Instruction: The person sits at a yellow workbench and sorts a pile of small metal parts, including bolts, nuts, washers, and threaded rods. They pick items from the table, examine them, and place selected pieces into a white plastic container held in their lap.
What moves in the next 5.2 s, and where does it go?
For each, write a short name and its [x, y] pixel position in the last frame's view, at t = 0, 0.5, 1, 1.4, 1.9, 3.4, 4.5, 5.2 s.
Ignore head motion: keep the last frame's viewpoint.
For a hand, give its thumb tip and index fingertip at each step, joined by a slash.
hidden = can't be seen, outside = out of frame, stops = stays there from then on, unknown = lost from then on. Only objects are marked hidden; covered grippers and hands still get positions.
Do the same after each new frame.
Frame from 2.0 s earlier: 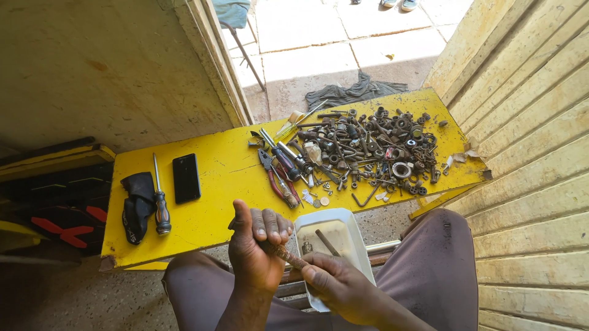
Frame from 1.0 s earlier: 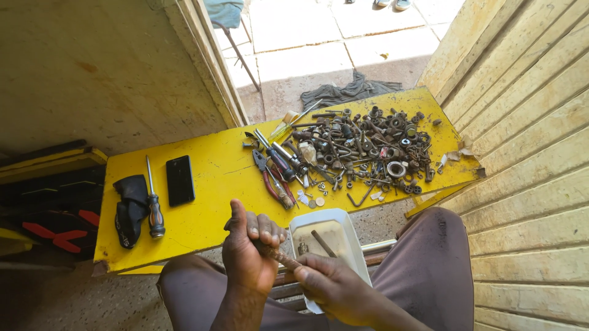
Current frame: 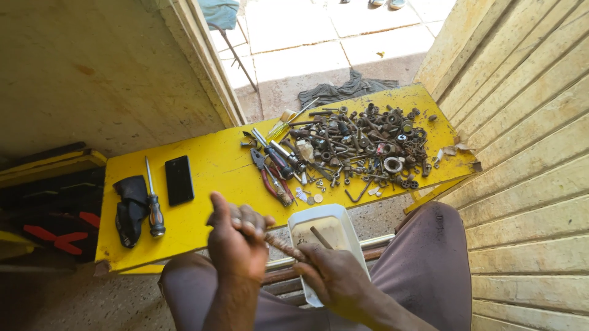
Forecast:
long rusty bolt: [283, 247] [353, 239] [364, 223] [368, 221] [369, 218] [325, 252] stops
short dark bolt with nut: [214, 219] [249, 194] [245, 197] stops
left hand: [212, 197]/[237, 225] [248, 192]/[243, 190] [248, 201]/[240, 192] [254, 196]/[236, 186] [316, 162]/[317, 153] [289, 247]/[298, 240] [295, 246]/[302, 245] [306, 257]/[313, 240]
right hand: [297, 267]/[296, 259] [358, 253]/[355, 242] [365, 233]/[361, 224] [369, 230]/[364, 221] [368, 228]/[366, 220] [343, 264]/[337, 245] [351, 260]/[339, 249] [353, 253]/[340, 251]

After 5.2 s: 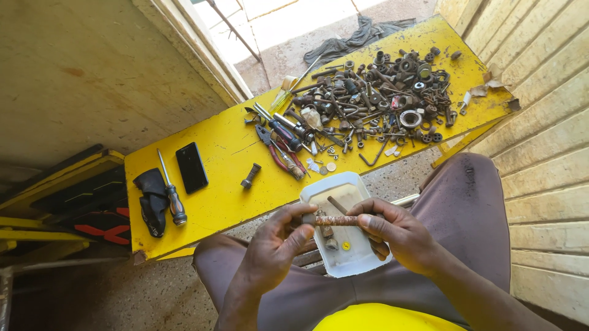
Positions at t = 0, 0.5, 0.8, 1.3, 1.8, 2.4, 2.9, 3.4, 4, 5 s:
long rusty bolt: [335, 221] [338, 219] [331, 222] [332, 224] [327, 232] [327, 225] [232, 153] [244, 157] [220, 156] [220, 156]
rusty hex nut: [308, 220] [310, 216] [306, 217] [307, 222] [304, 224] [302, 226] [217, 169] [218, 171] stops
white plastic container: [345, 226] [345, 226] [345, 226] [345, 226] [345, 226] [345, 226] [345, 226] [345, 226] [345, 226] [328, 233]
left hand: [310, 229]/[317, 211] [317, 218]/[318, 217] [300, 198]/[307, 243] [302, 218]/[300, 238] [297, 197]/[297, 234] [316, 233]/[313, 212] [227, 165]/[224, 163] [254, 177]/[238, 163] [257, 178]/[244, 172] [295, 201]/[298, 188]
right hand: [364, 218]/[350, 218] [365, 215]/[351, 217] [357, 235]/[348, 218] [355, 228]/[342, 223] [334, 244]/[341, 234] [341, 229]/[338, 231] [383, 185]/[380, 173] [387, 179]/[382, 171] [408, 154]/[410, 151] [320, 242]/[325, 238]

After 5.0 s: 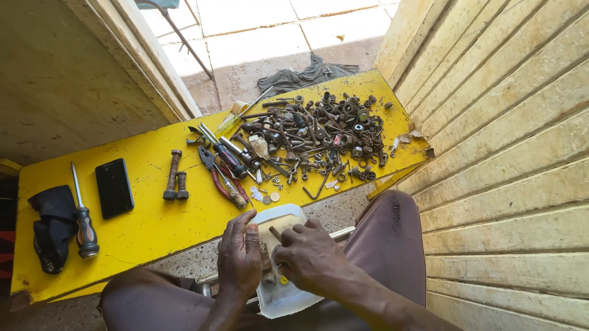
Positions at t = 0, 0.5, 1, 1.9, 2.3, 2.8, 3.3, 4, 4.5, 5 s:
white plastic container: [285, 260] [281, 260] [284, 261] [286, 260] [283, 255] [284, 254] [281, 259] [277, 262] [274, 265] [269, 264]
rusty metal chain: hidden hidden hidden hidden hidden hidden [380, 123] [391, 54] [374, 39] [344, 212]
left hand: [252, 226]/[255, 212] [250, 226]/[250, 211] [251, 226]/[251, 211] [249, 226]/[253, 211] [249, 222]/[250, 208] [251, 222]/[251, 208] [250, 225]/[251, 210] [248, 227]/[251, 212] [254, 231]/[251, 211] [234, 224]/[253, 204]
right hand: [274, 269]/[279, 264] [363, 183]/[379, 163] [342, 169]/[347, 156] [279, 267]/[269, 254] [366, 138]/[373, 139] [365, 136]/[372, 141] [397, 114]/[386, 115] [492, 10]/[465, 6] outside [461, 158]/[422, 114]

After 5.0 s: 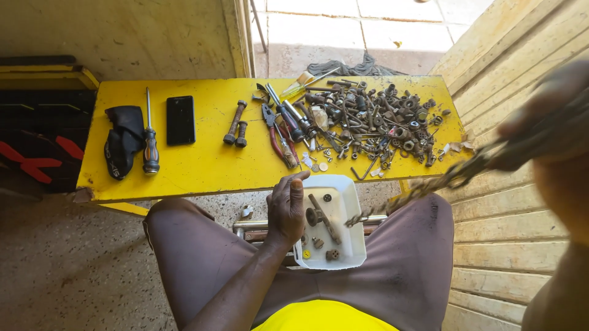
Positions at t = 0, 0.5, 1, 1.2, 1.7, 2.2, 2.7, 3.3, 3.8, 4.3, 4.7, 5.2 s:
white plastic container: [328, 222] [332, 224] [331, 223] [330, 223] [320, 229] [318, 230] [320, 231] [318, 230] [316, 230] [329, 228] [340, 225] [340, 225]
rusty metal chain: [451, 177] [333, 234] [338, 245] stops
thin rusty rod: hidden hidden hidden hidden [429, 156] [433, 155] [391, 187] hidden hidden hidden hidden hidden
small bolt with square nut: hidden hidden hidden hidden hidden hidden hidden hidden [427, 150] [380, 173] [341, 207] [336, 209]
left hand: [295, 180]/[309, 170] [299, 183]/[313, 173] [299, 182]/[311, 173] [298, 184]/[307, 176] [291, 184]/[297, 176] [289, 185]/[295, 178] [290, 188]/[297, 179] [288, 187]/[295, 178] [287, 187]/[294, 178] [322, 196]/[310, 172] [348, 218]/[345, 198] [344, 219]/[340, 199]
right hand: outside/[552, 105] [355, 213]/[353, 218] [396, 200]/[387, 199] [417, 192]/[412, 191] [422, 164]/[433, 168] [436, 163]/[433, 170] [399, 193]/[390, 188] [397, 165]/[398, 162] [418, 148]/[422, 147] [401, 184]/[397, 172] [358, 209]/[352, 215] [351, 207]/[346, 217]

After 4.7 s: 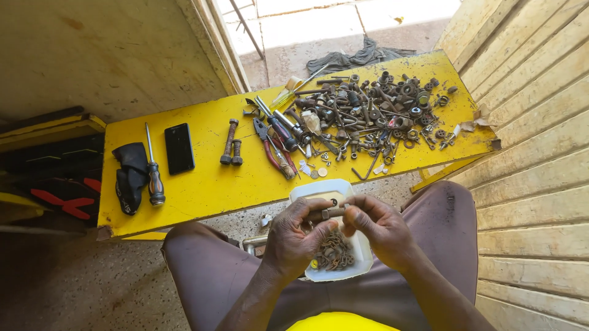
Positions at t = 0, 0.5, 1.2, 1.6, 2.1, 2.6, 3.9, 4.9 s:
small bolt with square nut: [331, 212] [328, 214] [324, 215] [329, 218] [323, 213] [317, 209] [317, 209] hidden
left hand: [337, 224]/[332, 204] [335, 224]/[329, 204] [334, 224]/[329, 208] [324, 217]/[325, 210] [295, 208]/[305, 197] [291, 208]/[304, 197] [325, 227]/[329, 217] [314, 224]/[314, 206]
right hand: [351, 211]/[347, 218] [344, 210]/[342, 220] [343, 214]/[339, 215] [331, 221]/[335, 221] [336, 222]/[335, 213] [335, 206]/[326, 200] [412, 115]/[411, 110] [348, 234]/[341, 230]

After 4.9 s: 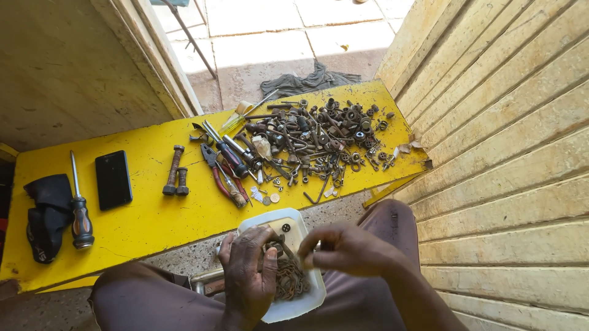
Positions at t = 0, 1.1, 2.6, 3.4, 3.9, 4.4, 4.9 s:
white plastic container: [283, 265] [281, 258] [286, 246] [287, 253] stops
shiny metal bushing: hidden hidden [364, 128] [341, 158] [297, 237] [285, 257] [285, 257]
left hand: [272, 250]/[272, 231] [271, 248]/[273, 230] [268, 236]/[272, 218] [274, 239]/[276, 220] stops
right hand: [307, 259]/[300, 255] [385, 121]/[380, 115] [363, 134]/[361, 121] [343, 171]/[342, 151] [300, 253]/[296, 230] [320, 155]/[319, 151] [323, 144]/[321, 143]

